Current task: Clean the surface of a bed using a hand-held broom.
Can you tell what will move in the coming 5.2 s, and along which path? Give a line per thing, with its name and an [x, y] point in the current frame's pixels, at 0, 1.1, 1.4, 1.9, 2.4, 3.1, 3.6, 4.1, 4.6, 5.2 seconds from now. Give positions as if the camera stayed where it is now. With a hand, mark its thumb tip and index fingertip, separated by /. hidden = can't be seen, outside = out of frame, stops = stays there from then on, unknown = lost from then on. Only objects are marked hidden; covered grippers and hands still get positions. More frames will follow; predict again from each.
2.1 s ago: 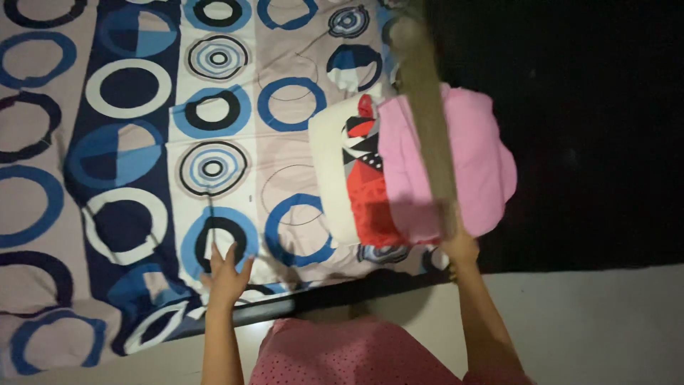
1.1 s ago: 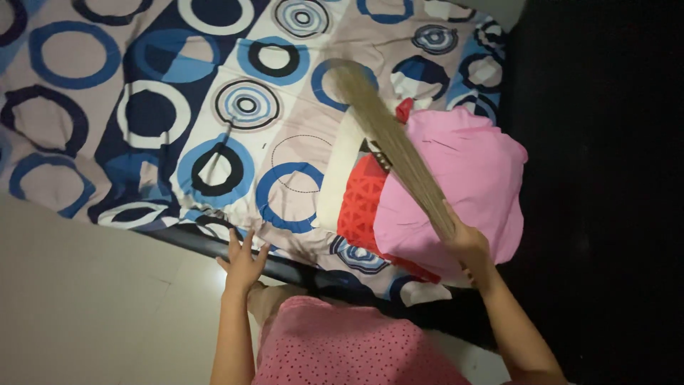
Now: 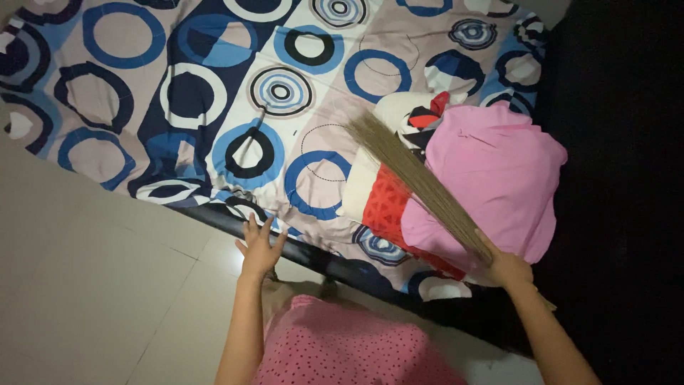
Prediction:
stick broom with yellow band: [433, 195] [438, 197] [440, 201] [489, 194] [482, 206] [494, 218] [458, 203] [449, 207] [427, 173] [339, 164]
left hand: [287, 236]/[273, 217] [296, 242]/[284, 221] [290, 228]/[280, 204] [256, 188]/[243, 153] [245, 179]/[244, 153] [281, 192]/[279, 170] [293, 212]/[289, 187] [281, 220]/[271, 196] [263, 215]/[254, 190] [146, 163]/[128, 138]
right hand: [483, 261]/[477, 224] [481, 300]/[485, 258] [439, 297]/[463, 270] [409, 274]/[448, 270] [399, 271]/[445, 261] [414, 293]/[464, 286] [411, 295]/[455, 275] [427, 296]/[438, 278] [396, 281]/[430, 264] [307, 208]/[311, 209]

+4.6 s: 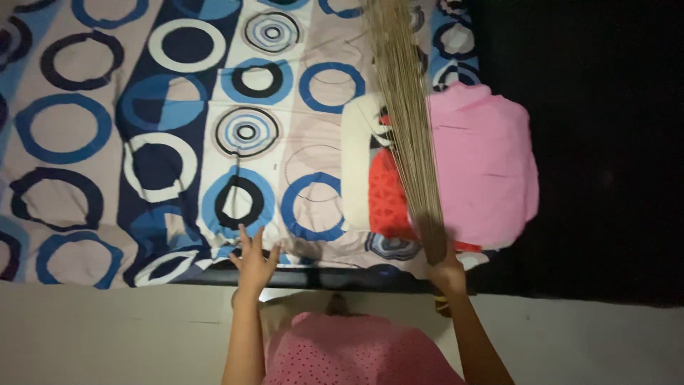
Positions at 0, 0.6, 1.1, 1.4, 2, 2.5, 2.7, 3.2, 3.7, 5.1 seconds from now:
stick broom with yellow band: [414, 150] [330, 171] [132, 192] [246, 222] [244, 258] [203, 300] [289, 302] [112, 243] outside [53, 252]
left hand: [280, 245]/[262, 225] [147, 239]/[119, 222] [105, 257]/[77, 242] [137, 258]/[113, 238] [129, 325]/[109, 302] [109, 332]/[87, 310] [97, 323]/[77, 298] outside outside outside
right hand: [424, 258]/[448, 230] [315, 224]/[319, 223] [184, 246]/[186, 250] [277, 268]/[276, 261] [249, 310]/[254, 309] [242, 365]/[241, 367] [297, 357]/[296, 359] [122, 289]/[120, 296] [24, 302]/[35, 307] [92, 298]/[94, 299]

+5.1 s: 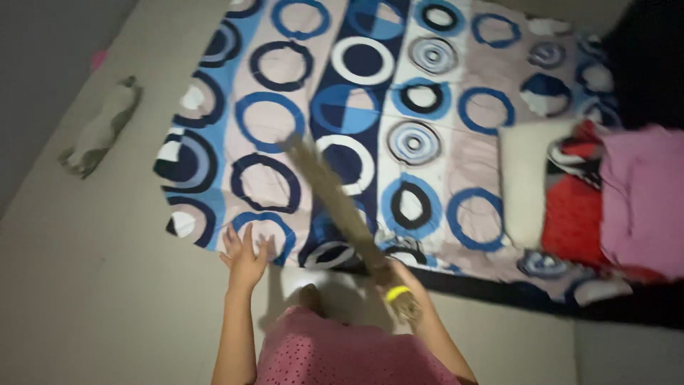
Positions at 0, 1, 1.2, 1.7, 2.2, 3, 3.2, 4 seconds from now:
stick broom with yellow band: [347, 219] [385, 226] [405, 227] [354, 188] [231, 162] [334, 182] [333, 160] [496, 219]
left hand: [269, 242]/[251, 224] [296, 260]/[280, 241] [281, 259]/[265, 239] [190, 220]/[169, 206] [186, 184]/[167, 163] [238, 179]/[232, 151] [257, 180]/[249, 157] [322, 201]/[310, 182]
right hand: [389, 260]/[377, 262] [411, 297]/[403, 292] [420, 284]/[412, 290] [352, 218]/[349, 225] [260, 206]/[256, 214] [323, 216]/[320, 221] [331, 207]/[328, 207] [474, 283]/[486, 286]

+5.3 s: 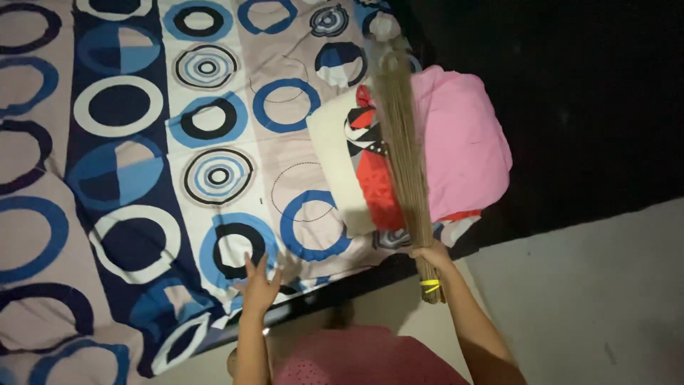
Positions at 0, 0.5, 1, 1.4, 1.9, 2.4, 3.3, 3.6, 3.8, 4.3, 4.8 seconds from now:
stick broom with yellow band: [408, 171] [411, 150] [396, 140] [370, 212] [250, 230] [162, 262] [240, 296] [274, 291] [279, 313] [46, 368] [243, 365]
left hand: [282, 269]/[267, 252] [298, 266]/[278, 254] [286, 269]/[264, 255] [226, 292]/[204, 278] [121, 326]/[96, 314] [114, 345]/[80, 335] [162, 360]/[140, 342] [109, 379]/[91, 357] outside/[46, 375] outside outside
right hand: [413, 255]/[416, 241] [434, 239]/[439, 235] [419, 247]/[421, 236] [384, 279]/[399, 246] [270, 262]/[274, 248] [231, 298]/[230, 300] [275, 354]/[279, 348] [285, 355]/[286, 340] [269, 365]/[273, 357] outside outside

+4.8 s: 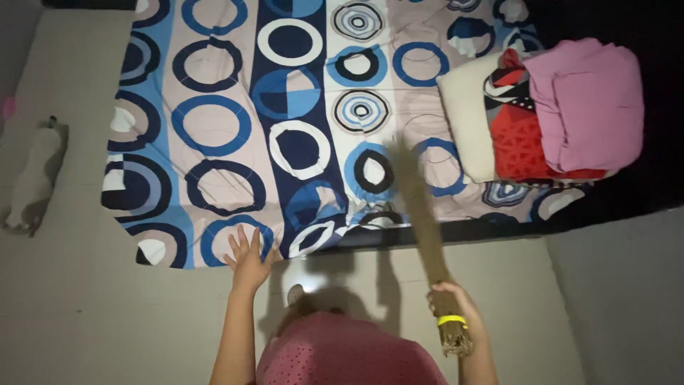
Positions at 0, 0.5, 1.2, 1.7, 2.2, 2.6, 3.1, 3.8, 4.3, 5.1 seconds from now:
stick broom with yellow band: [427, 241] [383, 233] [254, 197] [276, 148] [201, 161] [230, 187] [222, 195] [335, 234] [288, 138] [294, 86]
left hand: [277, 250]/[258, 228] [284, 240]/[265, 220] [189, 225]/[157, 203] [160, 223]/[147, 212] [151, 233]/[130, 216] [148, 235]/[128, 219] [164, 252]/[142, 234] [226, 270]/[207, 252] [260, 254]/[288, 248] [261, 185]/[282, 176]
right hand: [435, 281]/[435, 275] [404, 280]/[400, 275] [282, 240]/[280, 243] [268, 175]/[272, 178] [216, 211]/[227, 182] [236, 231]/[241, 235] [250, 243]/[252, 237] [342, 282]/[344, 277] [284, 209]/[308, 161] [264, 159]/[277, 139]

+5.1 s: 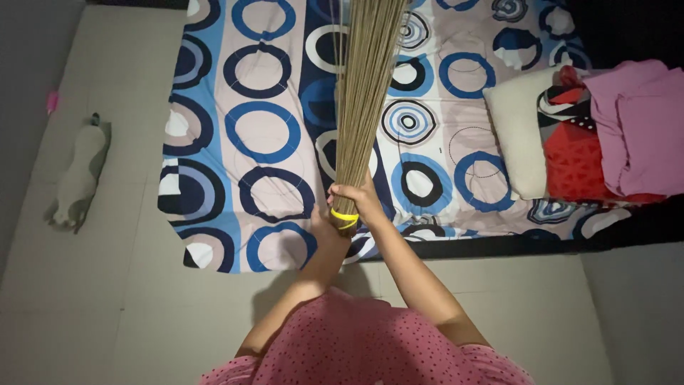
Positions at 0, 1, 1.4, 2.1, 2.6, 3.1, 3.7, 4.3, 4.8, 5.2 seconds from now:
stick broom with yellow band: [361, 107] [397, 90] [389, 171] [373, 170] [412, 150] [438, 190] [307, 201] [485, 256] [373, 263] [470, 280]
left hand: [316, 204]/[338, 195] [309, 177]/[325, 173] [296, 176]/[303, 179] [345, 225]/[318, 212] [328, 237]/[301, 228] [274, 245]/[253, 233] [264, 248]/[243, 230] [320, 268]/[300, 247] [327, 293]/[306, 272] [319, 300]/[297, 279]
right hand: [335, 186]/[345, 163] [350, 162]/[362, 150] [403, 223]/[397, 231] [408, 206]/[409, 217] [436, 180]/[423, 186] [432, 222]/[426, 228] [340, 256]/[338, 265] [476, 302]/[471, 305] [417, 327]/[414, 332] [459, 323]/[454, 324]

